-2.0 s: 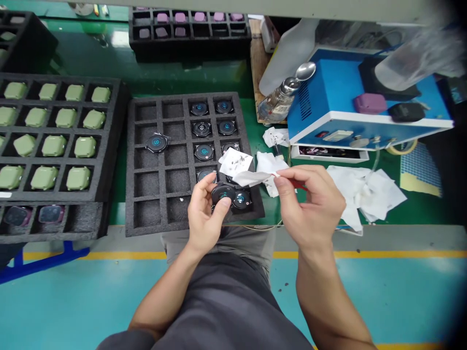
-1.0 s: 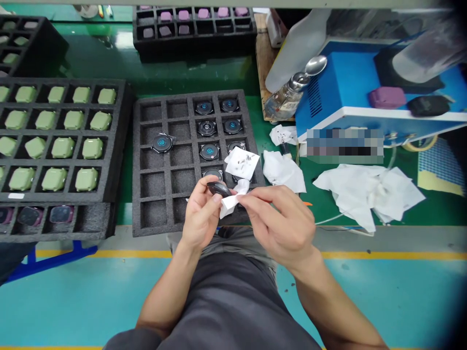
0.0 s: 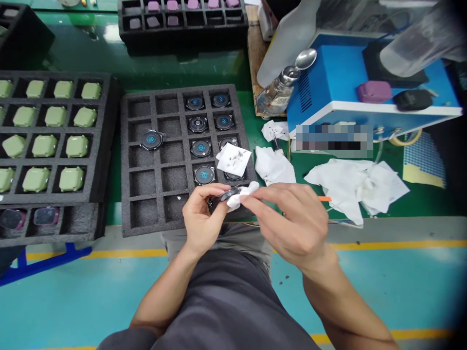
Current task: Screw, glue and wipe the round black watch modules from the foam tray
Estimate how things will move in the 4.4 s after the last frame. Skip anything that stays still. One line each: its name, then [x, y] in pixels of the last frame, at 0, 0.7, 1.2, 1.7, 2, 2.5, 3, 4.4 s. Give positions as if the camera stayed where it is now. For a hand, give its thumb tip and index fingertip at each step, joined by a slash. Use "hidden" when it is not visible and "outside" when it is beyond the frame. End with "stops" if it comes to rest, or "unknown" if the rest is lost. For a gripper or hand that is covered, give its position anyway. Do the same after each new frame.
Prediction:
round black watch module: [229, 194] [228, 196] [229, 195] [228, 196] [229, 195] [226, 194] [226, 193] [213, 182]
small white wipe: [241, 196] [241, 195] [242, 195] [239, 196] [240, 197] [251, 197] [244, 195] [282, 185]
left hand: [234, 199]/[225, 196] [231, 200]/[228, 197] [232, 200]/[229, 197] [231, 200]/[229, 196] [234, 200]/[225, 197] [230, 199]/[226, 193] [230, 198]/[223, 190] [213, 194]/[207, 175]
right hand: [256, 205]/[243, 201] [256, 199]/[243, 199] [258, 199]/[245, 199] [249, 204]/[238, 203] [255, 210]/[240, 211] [274, 200]/[260, 203] [262, 196]/[250, 198] [305, 190]/[300, 182]

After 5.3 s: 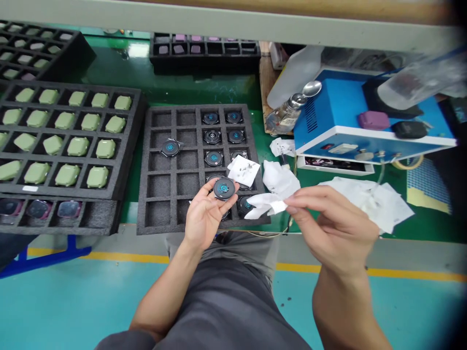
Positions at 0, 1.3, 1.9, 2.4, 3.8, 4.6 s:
round black watch module: [224, 189] [234, 186] [235, 192] [239, 195] [242, 199] [245, 204]
small white wipe: [266, 204] [263, 206] [244, 185] [256, 198] stops
left hand: [220, 203]/[219, 183] [242, 190]/[230, 181] [244, 195]/[230, 187] [248, 203]/[241, 189] [250, 203]/[245, 189] [255, 207]/[251, 192]
right hand: [287, 205]/[283, 203] [282, 197]/[279, 192] [258, 189]/[252, 187] [249, 190]/[252, 194] [257, 194]/[256, 200] [257, 192]/[252, 194]

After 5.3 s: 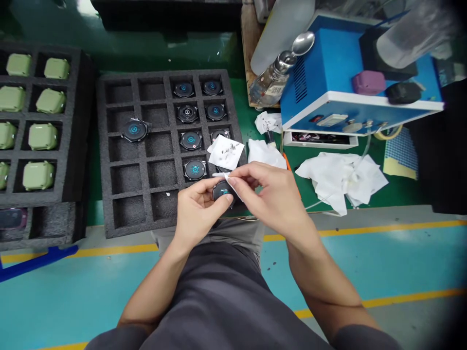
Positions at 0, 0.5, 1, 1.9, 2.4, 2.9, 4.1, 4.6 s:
round black watch module: [224, 193] [221, 194] [220, 192] [216, 187] [220, 190] [216, 192] [207, 183] [226, 188]
small white wipe: [230, 182] [238, 189] [247, 196] [238, 190] [228, 183] [247, 183] [240, 191] [245, 189]
left hand: [234, 197]/[228, 180] [231, 196]/[226, 181] [229, 193]/[223, 181] [222, 189]/[215, 174] [231, 195]/[225, 181] [228, 190]/[216, 186] [216, 183]/[205, 167] [227, 196]/[221, 189]
right hand: [236, 180]/[230, 184] [237, 193]/[231, 196] [246, 189]/[244, 190] [241, 184]/[239, 184] [236, 188]/[231, 187] [249, 175]/[248, 175] [241, 189]/[238, 189] [251, 187]/[244, 184]

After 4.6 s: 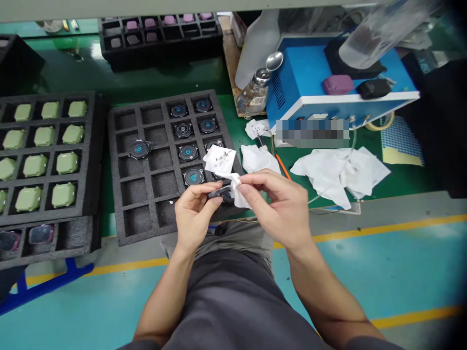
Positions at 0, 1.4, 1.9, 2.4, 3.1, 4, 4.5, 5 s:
round black watch module: [221, 192] [126, 212] [137, 225] stops
round black watch module: [139, 150] [139, 150] [139, 150] [152, 158] [179, 174] [194, 178] [202, 179] [201, 183]
small white wipe: [238, 191] [228, 187] [227, 195] [214, 186] [227, 200] stops
white square wipe with black glue stains: [220, 159] [220, 159] [220, 159] [220, 159] [220, 159] [220, 149] [201, 161] [204, 171]
left hand: [222, 198]/[215, 192] [132, 211]/[133, 198] [123, 198]/[122, 186] unknown
right hand: [240, 187]/[233, 185] [228, 184]/[227, 184] [231, 192]/[228, 194] [229, 189]/[223, 187] [237, 168]/[233, 170] [229, 146]/[231, 151] [214, 162]/[211, 164] [220, 174]/[214, 178]

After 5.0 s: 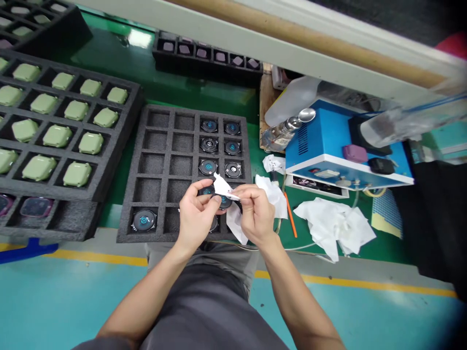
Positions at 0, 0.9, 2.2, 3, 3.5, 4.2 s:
round black watch module: [223, 200] [214, 192] [210, 192] [142, 195] [151, 194] [147, 188]
small white wipe: [235, 223] [235, 223] [229, 202] [242, 229] [268, 228] [238, 212]
white square wipe with black glue stains: [224, 188] [240, 175] stops
left hand: [225, 195]/[212, 183] [215, 191]/[206, 180] [213, 194]/[205, 181] [147, 196]/[150, 178] [151, 197]/[153, 182] [210, 224]/[209, 214]
right hand: [243, 198]/[237, 200] [270, 180]/[270, 172] [232, 200]/[229, 204] [249, 230]/[247, 232] [282, 231]/[277, 232] [292, 222]/[288, 213]

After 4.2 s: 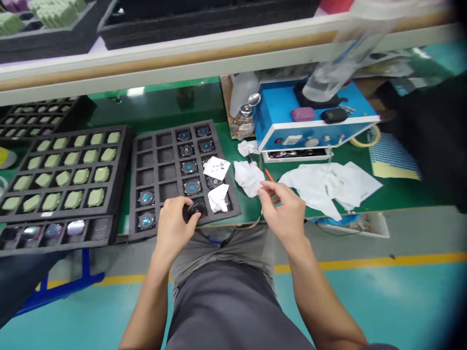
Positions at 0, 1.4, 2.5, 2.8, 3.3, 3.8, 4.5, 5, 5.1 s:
round black watch module: [195, 210] [195, 185] [196, 188] [196, 191] [197, 190] [201, 187] [201, 191] [204, 194] [205, 194]
crumpled white cloth: [249, 177] [239, 169] [199, 143] stops
syringe of black glue: [250, 158] hidden [252, 166] [249, 163] [253, 163] [250, 147] [279, 127] [254, 154] [252, 157]
left hand: [195, 212]/[193, 205] [200, 188]/[193, 184] [198, 189]/[192, 182] [199, 191]/[192, 185] [199, 191]/[192, 187] [204, 186]/[199, 180] [202, 190]/[198, 185] [207, 195]/[201, 185] [208, 196]/[203, 186]
right hand: [259, 192]/[257, 186] [249, 173]/[244, 172] [253, 172]/[254, 167] [250, 165]/[251, 164] [250, 165]/[250, 159] [237, 145]/[238, 136] [285, 122]/[268, 103] [294, 126]/[243, 144] [298, 127]/[245, 160]

